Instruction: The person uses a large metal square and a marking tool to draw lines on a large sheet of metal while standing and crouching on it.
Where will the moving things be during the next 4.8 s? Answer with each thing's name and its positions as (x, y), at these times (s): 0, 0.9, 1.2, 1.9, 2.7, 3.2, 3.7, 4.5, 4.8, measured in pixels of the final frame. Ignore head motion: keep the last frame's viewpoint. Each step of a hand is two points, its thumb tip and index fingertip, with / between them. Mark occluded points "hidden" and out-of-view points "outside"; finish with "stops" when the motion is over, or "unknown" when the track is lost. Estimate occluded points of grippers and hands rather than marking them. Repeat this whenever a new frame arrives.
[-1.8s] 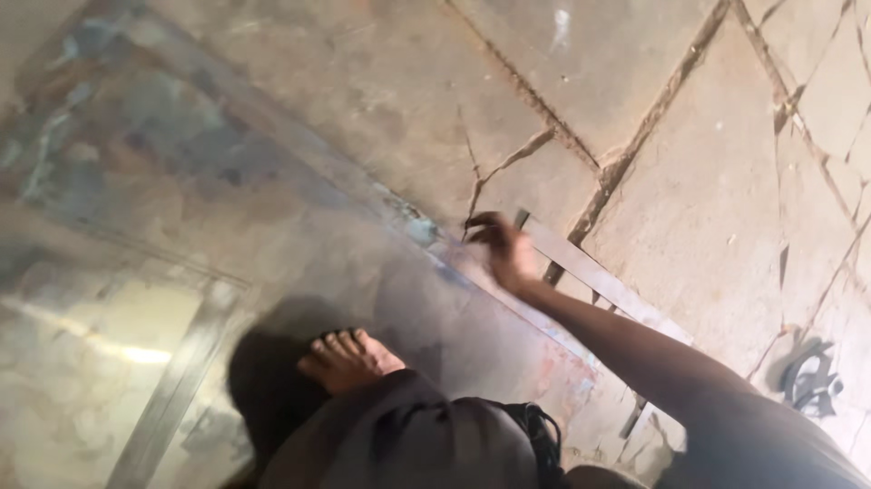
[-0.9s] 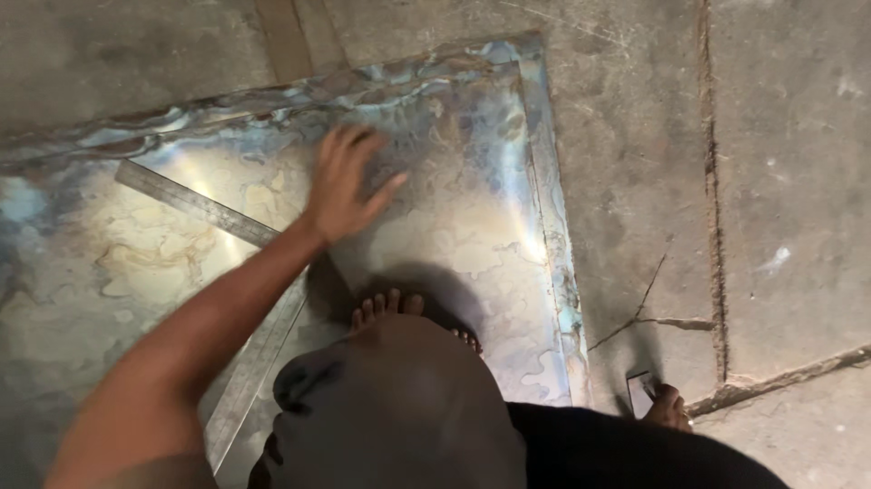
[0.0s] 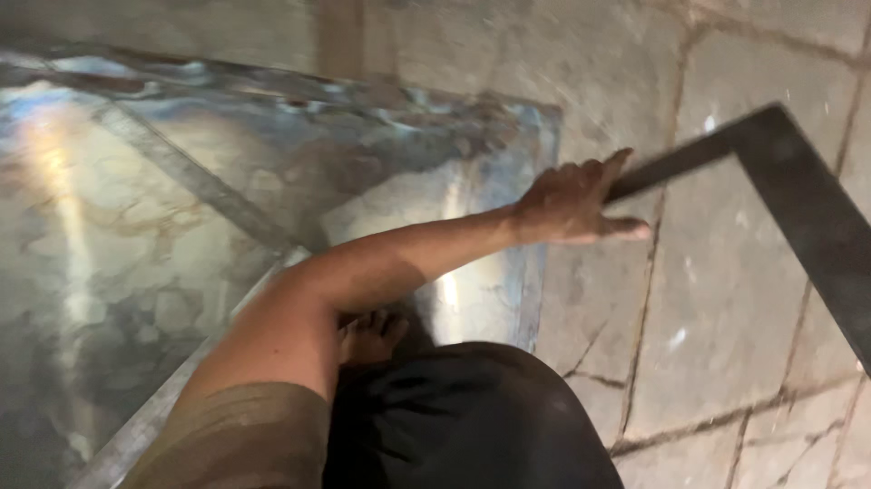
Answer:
dark steel L-square: (808, 211) (537, 210) (549, 220) (553, 211) (549, 212) (544, 219) (530, 224) (550, 236) (553, 229)
left hand: (638, 234)/(620, 156) (411, 156)/(388, 105) (400, 138)/(378, 106) (372, 145)/(361, 102) (364, 139)/(353, 109) (362, 143)/(354, 114) (336, 141)/(338, 116) (378, 136)/(368, 110) (380, 134)/(369, 105)
right hand: (527, 356)/(530, 348) (585, 277)/(604, 269) (512, 153)/(526, 118) (521, 151)/(532, 128) (523, 146)/(531, 124) (516, 148)/(529, 148) (513, 160)/(503, 149) (518, 146)/(533, 123) (522, 150)/(537, 123)

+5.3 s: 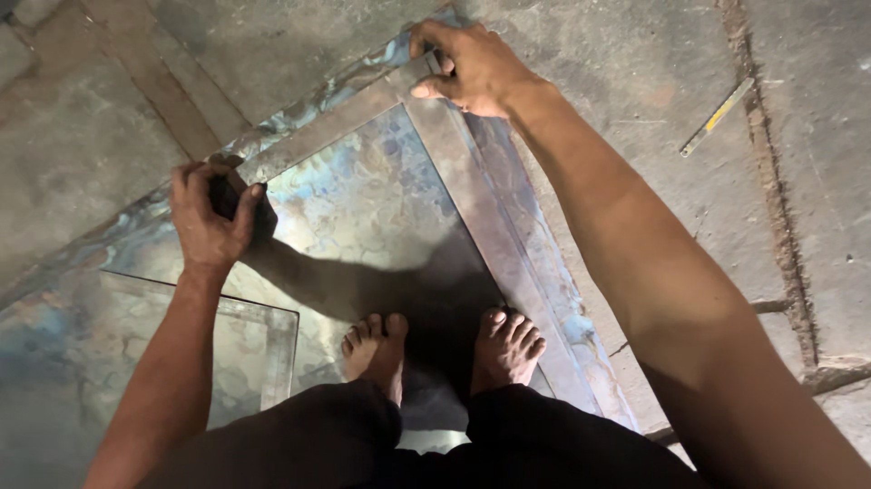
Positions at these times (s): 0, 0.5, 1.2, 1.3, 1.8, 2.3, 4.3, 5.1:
dark steel L-square: (472, 190) (469, 194) (466, 184) (465, 180) (491, 214) (481, 203) (483, 210) outside
short yellow marking blade: (717, 117) (717, 117) (717, 117) (717, 117) (717, 117) (658, 125) hidden hidden
left hand: (257, 188)/(222, 174) (259, 188)/(222, 174) (256, 191)/(226, 168) (258, 190)/(226, 169) (461, 179)/(409, 83) (457, 183)/(397, 86) (444, 161)/(425, 122) (796, 458)/(800, 361)
right hand: (415, 96)/(416, 50) (415, 98)/(421, 57) (422, 102)/(413, 57) (423, 102)/(406, 25) (596, 79)/(624, 67) (662, 147)/(649, 125) (622, 377)/(632, 344) outside

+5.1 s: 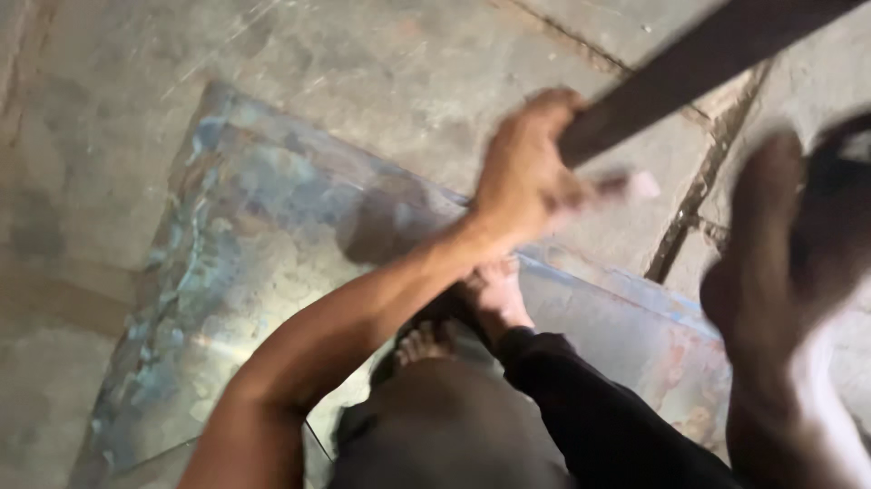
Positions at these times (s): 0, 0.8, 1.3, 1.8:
dark steel L-square: (708, 61) (686, 360) (736, 378) (694, 359)
left hand: (635, 187)/(596, 123) (593, 339)/(611, 303) (722, 390)/(789, 377) (727, 387)/(764, 363)
right hand: (851, 293)/(856, 283) (673, 468)/(716, 479) (691, 473)/(712, 481) outside

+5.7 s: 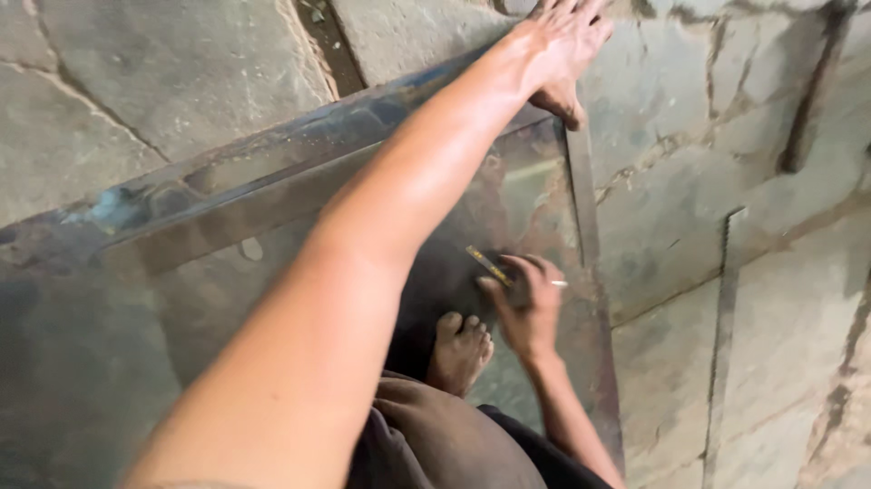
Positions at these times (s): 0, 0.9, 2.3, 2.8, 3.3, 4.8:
dark steel L-square: hidden (254, 220) hidden outside outside outside
short yellow marking blade: (490, 266) (276, 197) hidden hidden hidden outside
right hand: (505, 285)/(518, 267) (266, 226)/(261, 205) (679, 79)/(679, 77) outside (205, 162)/(155, 136) outside

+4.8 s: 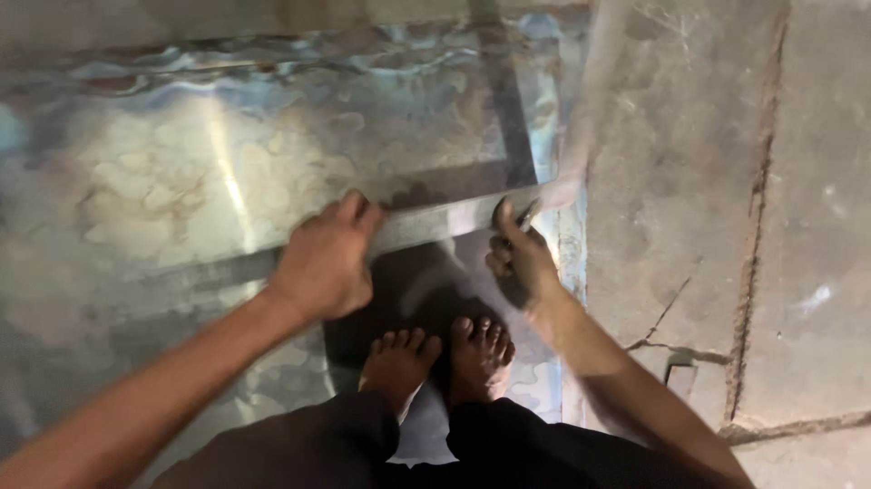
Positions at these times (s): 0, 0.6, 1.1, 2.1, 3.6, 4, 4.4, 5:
silver graduated L-square: (429, 223) (454, 114) (459, 118) (448, 123) (447, 113) (389, 113) (361, 122) (354, 112)
short yellow marking blade: (528, 215) (520, 212) (555, 189) (547, 121) (546, 151) (460, 87) (459, 95) hidden
left hand: (357, 268)/(365, 218) (367, 150)/(361, 112) (350, 152)/(347, 116) (349, 156)/(348, 120) (365, 152)/(366, 114) (308, 148)/(295, 114) (265, 159)/(254, 122) (148, 157)/(130, 107)
right hand: (507, 204)/(497, 216) (525, 211)/(509, 208) (543, 193)/(548, 174) (561, 131)/(553, 131) (522, 171)/(521, 180) (430, 134)/(459, 86) (436, 134)/(465, 90) (437, 126)/(465, 86)

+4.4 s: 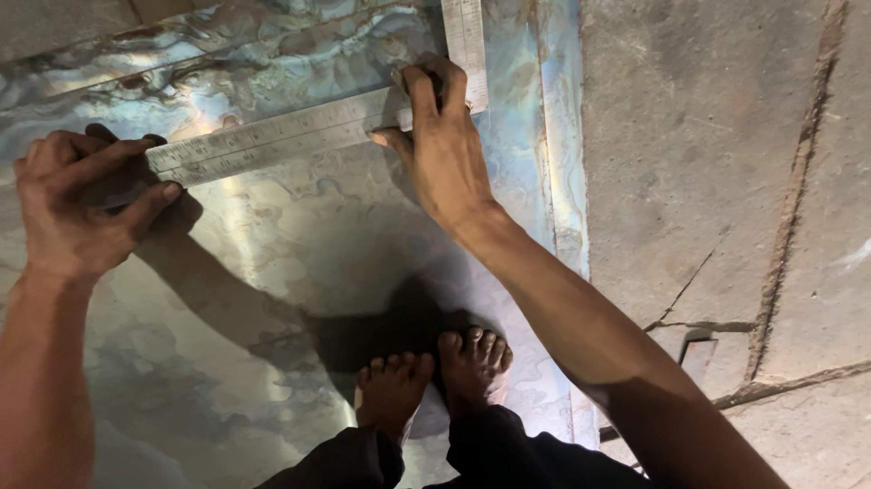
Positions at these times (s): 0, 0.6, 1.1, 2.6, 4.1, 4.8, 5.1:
silver graduated L-square: (272, 140) (268, 128) (299, 137) (223, 150) (202, 153) (202, 152) (215, 151)
short yellow marking blade: (399, 77) hidden hidden (201, 194) hidden (167, 201) (166, 171)
left hand: (171, 196)/(138, 154) (15, 228)/outside outside (6, 230)/outside stops
right hand: (378, 134)/(405, 71) (379, 121)/(404, 64) (303, 302)/(296, 269) (204, 203)/(198, 186) (207, 249)/(205, 235) (172, 208)/(162, 198) (184, 221)/(186, 214)

